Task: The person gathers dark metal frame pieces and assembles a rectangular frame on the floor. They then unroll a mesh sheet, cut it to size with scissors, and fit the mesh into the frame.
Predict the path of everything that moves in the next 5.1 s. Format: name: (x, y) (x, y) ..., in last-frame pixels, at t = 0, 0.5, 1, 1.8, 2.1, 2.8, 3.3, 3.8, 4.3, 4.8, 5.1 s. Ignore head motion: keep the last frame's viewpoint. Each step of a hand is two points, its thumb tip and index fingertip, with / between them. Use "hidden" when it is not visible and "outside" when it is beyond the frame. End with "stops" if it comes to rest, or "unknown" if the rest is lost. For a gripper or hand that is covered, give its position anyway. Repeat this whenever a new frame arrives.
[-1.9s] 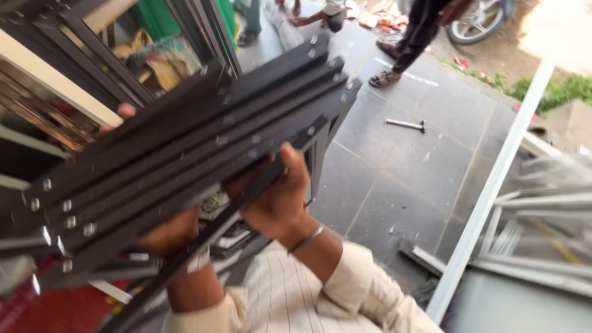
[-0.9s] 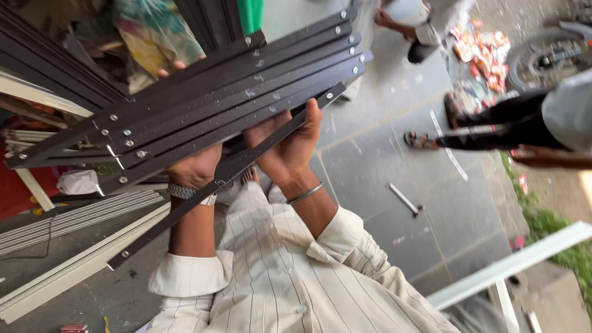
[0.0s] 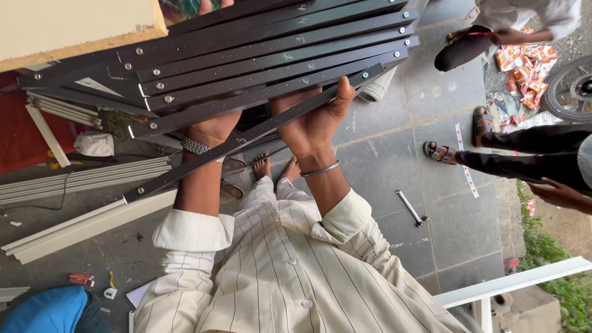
stack of dark metal frames: (264, 60) (278, 44) (271, 47) (232, 24) stops
dark rectangular metal frame: (259, 132) (237, 104) (232, 97) (277, 141) (303, 158) (274, 124) (225, 73) (230, 64) (245, 81) (245, 93) (249, 113)
left hand: (248, 88)/(223, 62) (233, 85)/(226, 81) (233, 70)/(226, 51) (276, 142)/(281, 133) (330, 185)/(335, 176) (256, 195)/(255, 177) (222, 155)/(220, 136) (242, 72)/(227, 29) (244, 89)/(243, 58) (253, 96)/(244, 59) (255, 114)/(247, 80)
right hand: (346, 80)/(302, 51) (329, 65)/(293, 39) (323, 48)/(299, 10) (329, 83)/(298, 56) (353, 96)/(316, 100) (341, 75)/(320, 89) (318, 69)/(297, 93) (411, 29)/(403, 28) (349, 31)/(345, 1) (368, 72)/(356, 52) (363, 9)/outside

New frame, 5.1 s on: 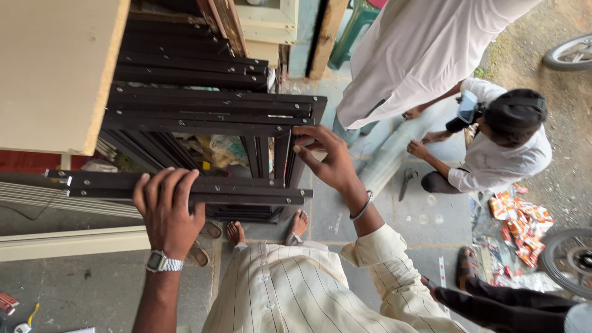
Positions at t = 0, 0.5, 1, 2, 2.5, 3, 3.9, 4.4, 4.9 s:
dark rectangular metal frame: (190, 196) (186, 214) (183, 210) (184, 206) (193, 206) (199, 184) (227, 148) stops
dark rectangular metal frame: (204, 128) (195, 149) (241, 163) (295, 172) (326, 177) (375, 218) outside outside outside
left hand: (198, 198)/(195, 172) (195, 211)/(191, 189) (192, 208)/(192, 183) (195, 198)/(191, 177) (193, 205)/(191, 181) (193, 182)/(194, 161) (225, 229)/(238, 200) outside outside
right hand: (297, 148)/(297, 129) (282, 159)/(288, 145) (341, 167)/(352, 154) (347, 168)/(364, 156) (341, 176)/(338, 157) (388, 208)/(414, 207) outside outside outside

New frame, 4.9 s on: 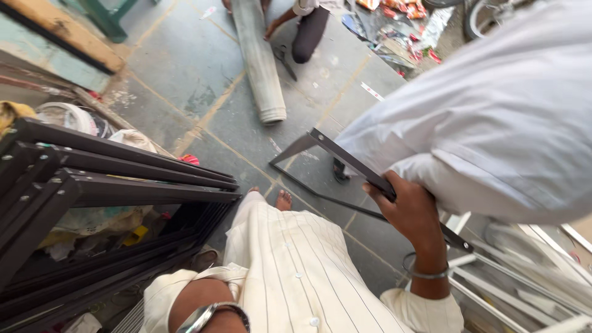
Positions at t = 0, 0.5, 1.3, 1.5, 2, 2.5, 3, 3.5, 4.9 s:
dark rectangular metal frame: (352, 185) (346, 180) (335, 184) (336, 186) (338, 185) (377, 142) (328, 125) (331, 106) (320, 120)
left hand: (256, 299)/(272, 263) (242, 132)/(234, 126) (251, 147)/(252, 127) (250, 161)/(252, 142) (249, 159)/(251, 140) (246, 150)/(248, 133) (238, 170)/(237, 160) (277, 147)/(274, 148) (251, 108)/(251, 102)
right hand: (364, 188)/(379, 186) (370, 176)/(385, 184) (358, 186)/(372, 198) (358, 189)/(370, 200) (357, 186)/(373, 196) (408, 132)/(431, 132) (289, 188)/(296, 175) (284, 169)/(288, 162) (280, 179)/(278, 176)

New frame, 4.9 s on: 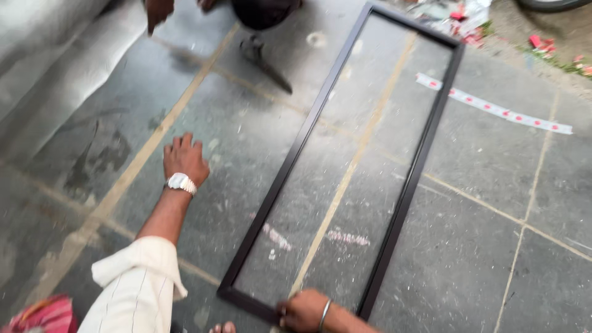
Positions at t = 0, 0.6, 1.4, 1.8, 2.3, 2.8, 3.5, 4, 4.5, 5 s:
grey mesh sheet: (60, 69) (60, 69) (60, 69) (60, 69) (92, 75) (126, 107) (162, 110) (226, 147) (253, 176) (255, 187)
left hand: (199, 161)/(196, 150) (120, 119)/(77, 95) (109, 142)/(85, 123) (72, 104)/(47, 113) (179, 160)/(162, 149) (209, 211)/(206, 199) (260, 232)/(259, 214) (295, 298)/(311, 277) (321, 324)/(332, 304) (311, 285)/(312, 272)
right hand: (286, 320)/(282, 312) (375, 233)/(394, 219) (377, 261)/(395, 245) (378, 265)/(396, 248) (376, 265)/(394, 248) (371, 268)/(394, 248) (372, 270)/(395, 250) (381, 261)/(391, 249) (426, 287)/(419, 254) (362, 287)/(384, 268)

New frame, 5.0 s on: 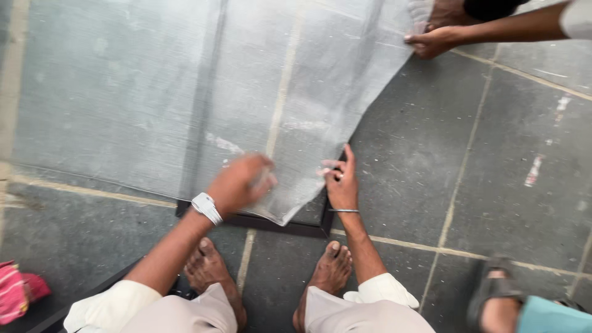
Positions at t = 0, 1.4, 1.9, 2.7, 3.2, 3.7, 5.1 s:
grey mesh sheet: (194, 97) (193, 121) (214, 130) (212, 147) (220, 146) (227, 147) (187, 116)
left hand: (269, 181)/(268, 168) (124, 176)/(120, 180) (150, 207)/(148, 210) (152, 199)/(152, 203) (151, 191)/(151, 196) (145, 190)/(146, 196) (126, 191)/(104, 193)
right hand: (328, 170)/(348, 145) (336, 175)/(360, 156) (345, 158)/(351, 158) (329, 232)/(329, 219) (329, 223)/(337, 221) (323, 221)/(333, 223) (320, 215)/(326, 217)

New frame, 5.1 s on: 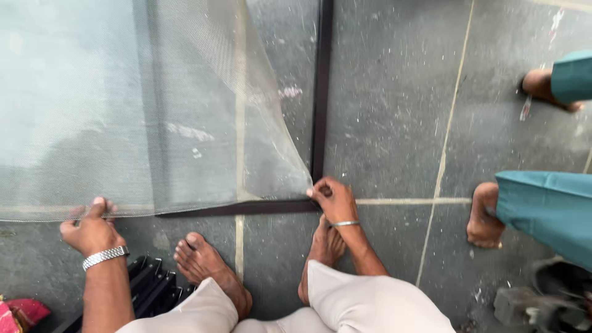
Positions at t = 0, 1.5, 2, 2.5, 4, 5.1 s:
grey mesh sheet: (143, 111) (148, 106) (146, 109) (146, 109) (170, 100) (190, 108)
left hand: (100, 202)/(77, 208) (89, 201)/(49, 213) (191, 140)/(193, 125) (248, 112)/(258, 107) (321, 154)/(326, 139) (263, 165)/(269, 149)
right hand: (309, 192)/(316, 192) (300, 204)/(304, 204) (282, 227)/(284, 206) (259, 220)/(261, 181) (323, 169)/(325, 153) (327, 165)/(328, 166)

